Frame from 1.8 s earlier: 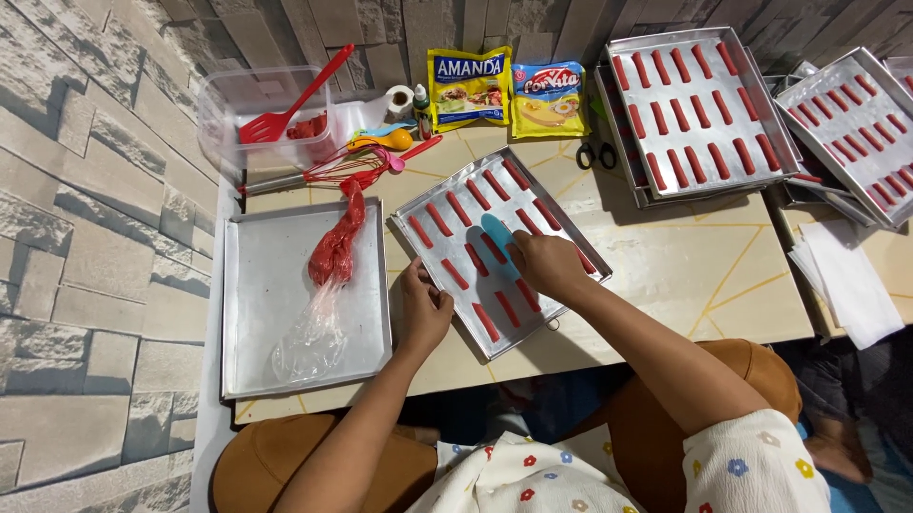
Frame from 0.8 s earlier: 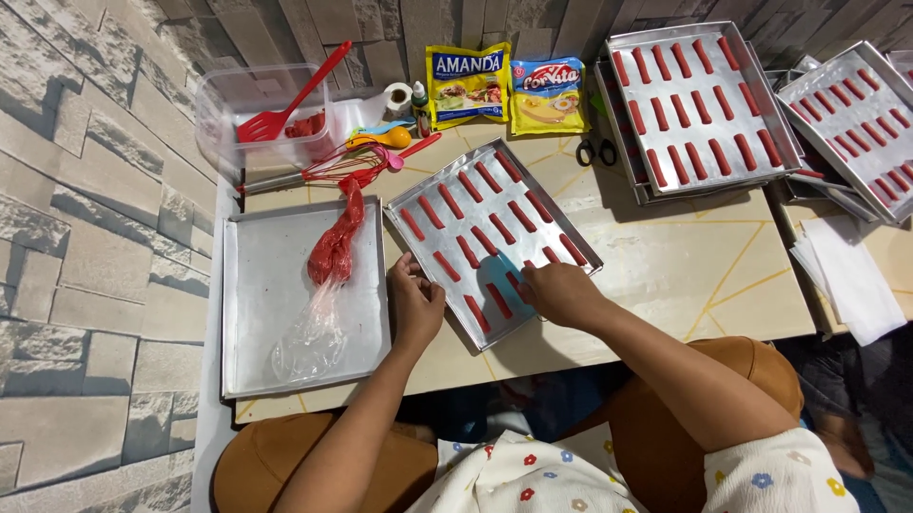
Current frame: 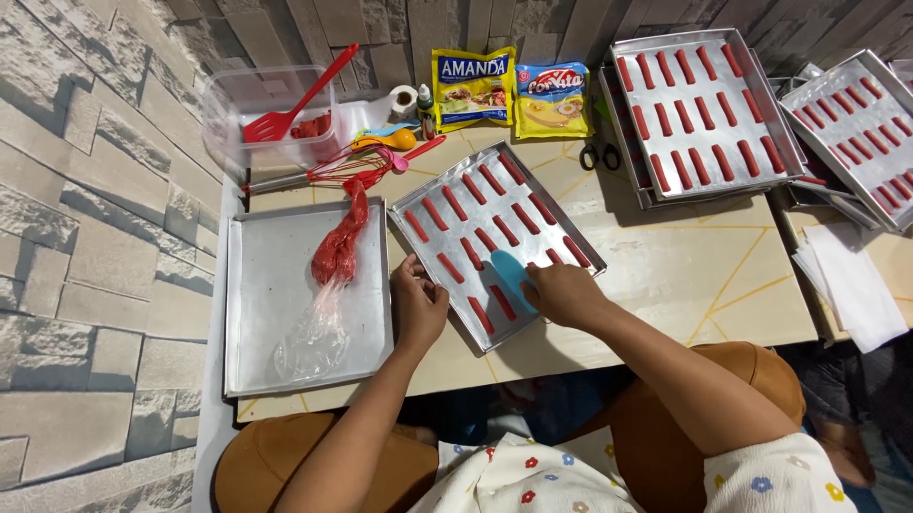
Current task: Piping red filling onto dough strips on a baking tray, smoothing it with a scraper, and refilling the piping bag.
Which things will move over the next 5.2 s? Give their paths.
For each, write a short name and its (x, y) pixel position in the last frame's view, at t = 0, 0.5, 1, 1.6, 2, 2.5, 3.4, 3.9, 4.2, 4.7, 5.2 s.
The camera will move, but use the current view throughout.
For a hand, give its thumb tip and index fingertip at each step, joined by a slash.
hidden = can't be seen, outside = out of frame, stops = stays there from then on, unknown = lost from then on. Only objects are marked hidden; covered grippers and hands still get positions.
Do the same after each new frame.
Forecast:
metal baking tray with red dough strips: (496, 247) (510, 262) (515, 265) (514, 265) (513, 265) (513, 266) (511, 261) (517, 261) (516, 259) (516, 260) (499, 242)
blue plastic scraper: (511, 274) (503, 257) (490, 246) (471, 219) (473, 214) (484, 207) (500, 252) (490, 267) (492, 256) (496, 254) (504, 265)
left hand: (438, 291)/(411, 258) (455, 308)/(422, 268) (462, 313)/(427, 272) (463, 309)/(431, 266) (463, 308)/(432, 266) (466, 310)/(433, 267) (460, 309)/(430, 266) (463, 306)/(426, 268) (464, 306)/(425, 268) (463, 304)/(436, 266) (452, 291)/(432, 257)
right hand: (527, 289)/(537, 284) (518, 270)/(527, 269) (504, 255)/(513, 262) (484, 230)/(493, 238) (487, 220)/(494, 230) (496, 214)/(509, 225) (518, 263)/(530, 268) (505, 279)/(511, 278) (509, 272)/(516, 273) (511, 270)/(519, 270) (521, 279)/(531, 283)

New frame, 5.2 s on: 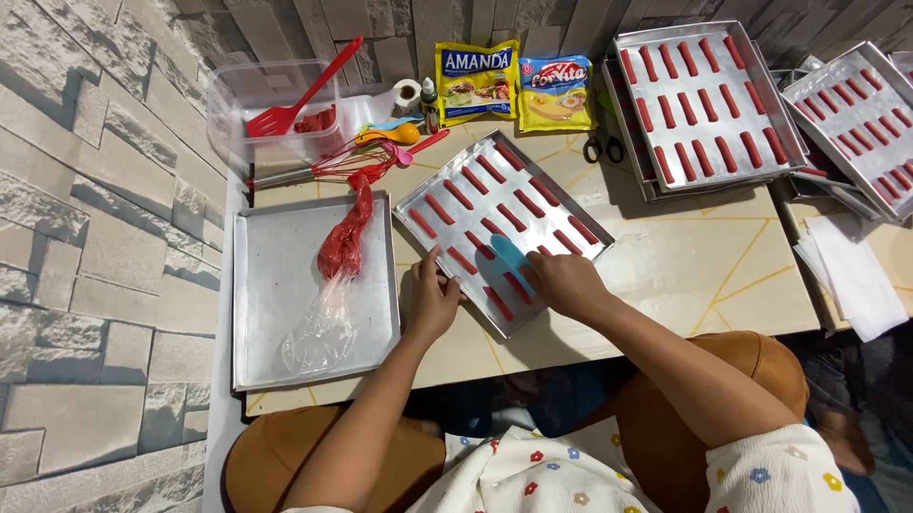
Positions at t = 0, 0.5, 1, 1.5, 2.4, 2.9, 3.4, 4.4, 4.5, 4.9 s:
metal baking tray with red dough strips: (504, 234) (504, 233) (508, 236) (509, 238) (504, 234) (504, 233) (503, 233) (533, 253) (533, 252) (509, 255)
blue plastic scraper: (509, 256) (511, 260) (501, 257) (493, 247) (503, 273) (502, 264) (484, 273) (483, 262) (482, 262) (557, 215)
left hand: (456, 283)/(437, 249) (455, 281)/(432, 247) (465, 291)/(437, 251) (468, 296)/(440, 256) (461, 289)/(432, 249) (461, 287)/(432, 248) (461, 287)/(431, 245) (489, 310)/(463, 281) (487, 310)/(462, 279) (442, 293)/(422, 260)
right hand: (526, 270)/(535, 274) (526, 278)/(537, 277) (518, 275)/(529, 282) (505, 257)/(517, 261) (521, 284)/(526, 278) (518, 282)/(527, 280) (506, 295)/(507, 284) (502, 279)/(508, 284) (502, 280)/(506, 283) (570, 227)/(577, 217)

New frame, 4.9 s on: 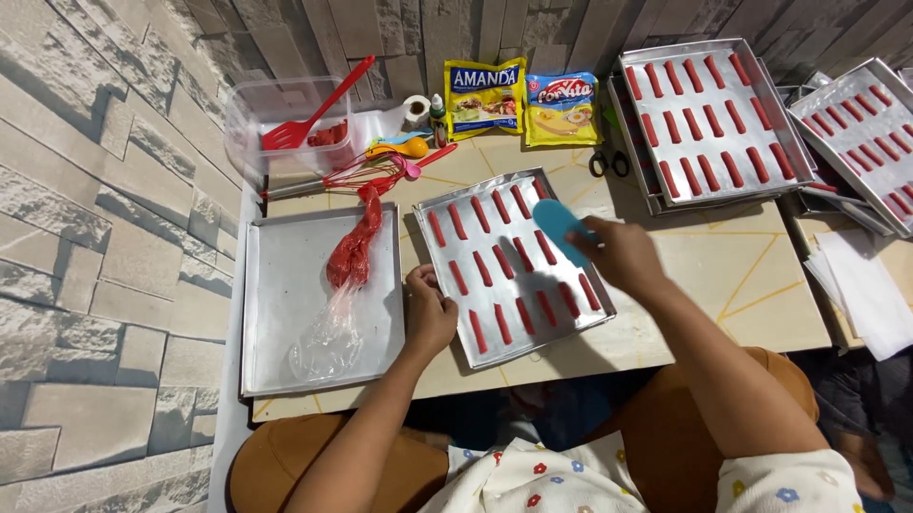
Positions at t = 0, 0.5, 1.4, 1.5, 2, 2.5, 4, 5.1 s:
metal baking tray with red dough strips: (514, 266) (505, 264) (525, 288) (525, 288) (531, 305) (531, 306) (530, 305) (539, 308)
blue plastic scraper: (561, 227) (596, 206) (514, 242) (514, 239) (525, 218) (519, 222) (491, 264) (487, 266)
left hand: (448, 303)/(429, 270) (434, 298)/(423, 264) (445, 313)/(437, 277) (445, 314)/(437, 277) (450, 330)/(442, 286) (450, 331)/(441, 287) (449, 317)/(444, 284) (458, 323)/(452, 290)
right hand: (574, 238)/(581, 229) (617, 219)/(616, 211) (542, 234)/(535, 232) (544, 234)/(537, 231) (563, 215)/(554, 212) (558, 222)/(548, 222) (524, 258)/(518, 257) (522, 262)/(513, 260)

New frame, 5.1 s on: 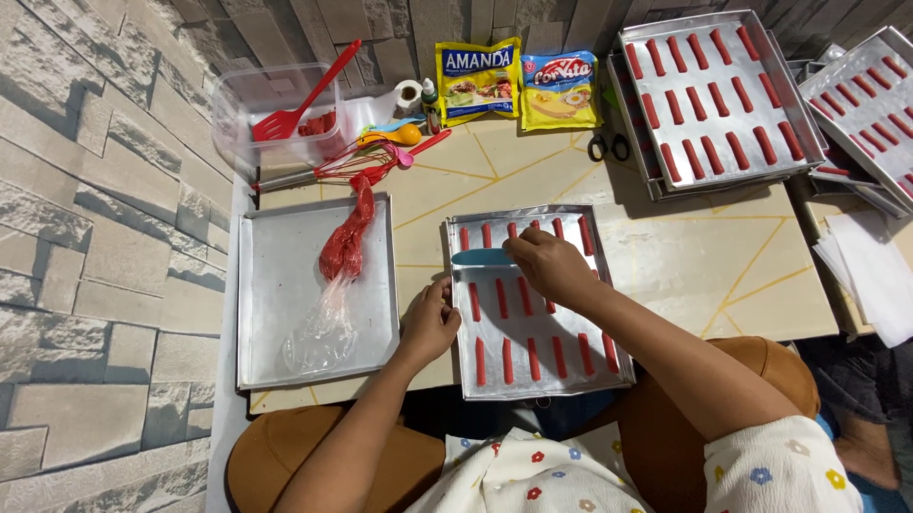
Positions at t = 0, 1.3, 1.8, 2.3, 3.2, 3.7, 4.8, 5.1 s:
metal baking tray with red dough strips: (536, 299) (536, 300) (536, 301) (535, 301) (513, 305) (456, 241) (456, 227) (468, 202)
blue plastic scraper: (482, 258) (518, 245) (533, 212) (541, 203) (574, 168) stops
left hand: (454, 315)/(448, 282) (454, 314)/(449, 282) (455, 314)/(449, 281) (455, 311)/(448, 282) (431, 295)/(430, 276) (377, 264)/(368, 250) (368, 258)/(363, 243) (361, 262)/(369, 232)
right hand: (518, 253)/(508, 252) (549, 238)/(539, 225) (563, 212)/(555, 206) (574, 208)/(564, 199) (576, 201)/(574, 189) (566, 192)/(543, 204) (551, 235)/(535, 220) (564, 225)/(550, 210)

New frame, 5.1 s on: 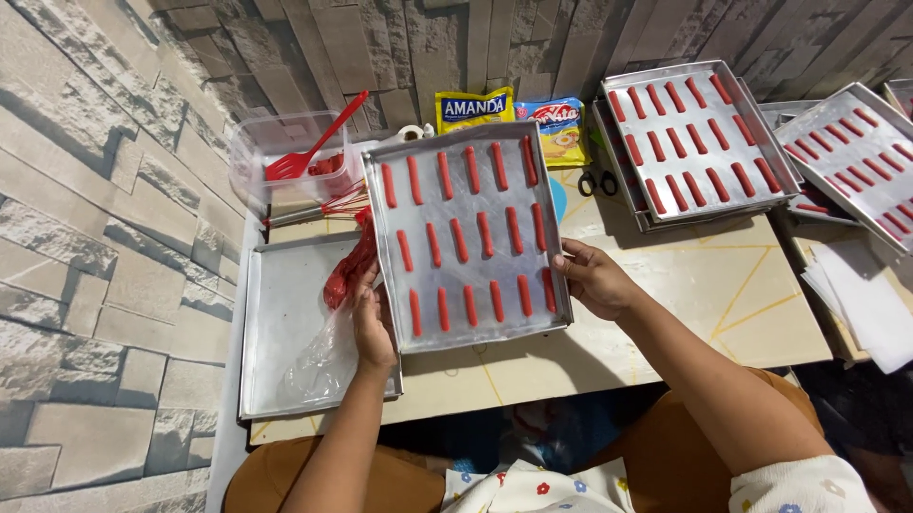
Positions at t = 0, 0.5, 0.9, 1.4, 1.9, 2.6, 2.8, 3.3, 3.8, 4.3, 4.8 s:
metal baking tray with red dough strips: (466, 237) (610, 136) (701, 121) (720, 133) (717, 134) (712, 136) (714, 138) (711, 139) (712, 140) (702, 138) (702, 138)
clear piping bag with red filling: (340, 294) (340, 294) (340, 294) (340, 294) (340, 294) (340, 294) (340, 294) (340, 294) (340, 294) (340, 294) (347, 276)
left hand: (365, 293)/(374, 265) (407, 292)/(414, 271) (417, 293)/(430, 280) (422, 296)/(437, 287) (428, 299)/(440, 288) (430, 299)/(442, 289) (428, 299)/(441, 289) (428, 299)/(441, 290) (430, 304)/(441, 290) (420, 311)/(431, 288) (346, 292)/(341, 267)
right hand: (557, 257)/(543, 243) (667, 203)/(667, 187) (716, 185)/(718, 177) (723, 180)/(726, 181) (724, 179)/(722, 190) (717, 188)/(723, 194) (712, 190)/(725, 196) (708, 193)/(729, 199) (702, 194)/(725, 188) (587, 300)/(575, 277) (575, 327)/(569, 296)

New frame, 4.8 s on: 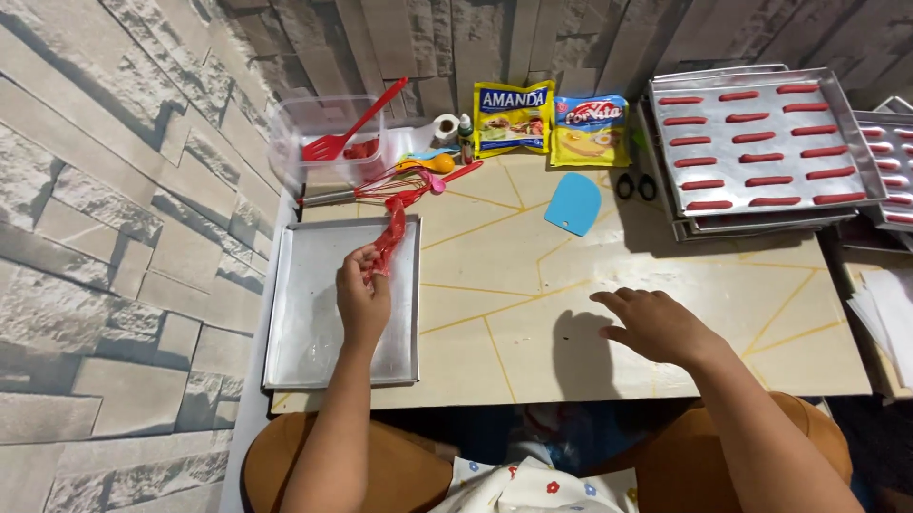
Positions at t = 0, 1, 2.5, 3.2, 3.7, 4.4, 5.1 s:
clear piping bag with red filling: (381, 259) (396, 277) (538, 288) (511, 282) (490, 295) (504, 311) (493, 303)
empty metal baking tray: (338, 304) (338, 304) (502, 328) (518, 291) stops
left hand: (378, 275)/(375, 250) (414, 294)/(380, 267) (428, 309)/(430, 289) (506, 297)/(512, 282) (498, 291)/(488, 278) (496, 293)/(498, 289) (466, 261)/(476, 265)
right hand: (604, 332)/(601, 301) (598, 335)/(596, 306) (544, 317)/(541, 280) (515, 315)/(518, 270) (527, 308)/(527, 310) (535, 315)/(531, 315) (533, 311)/(533, 327)

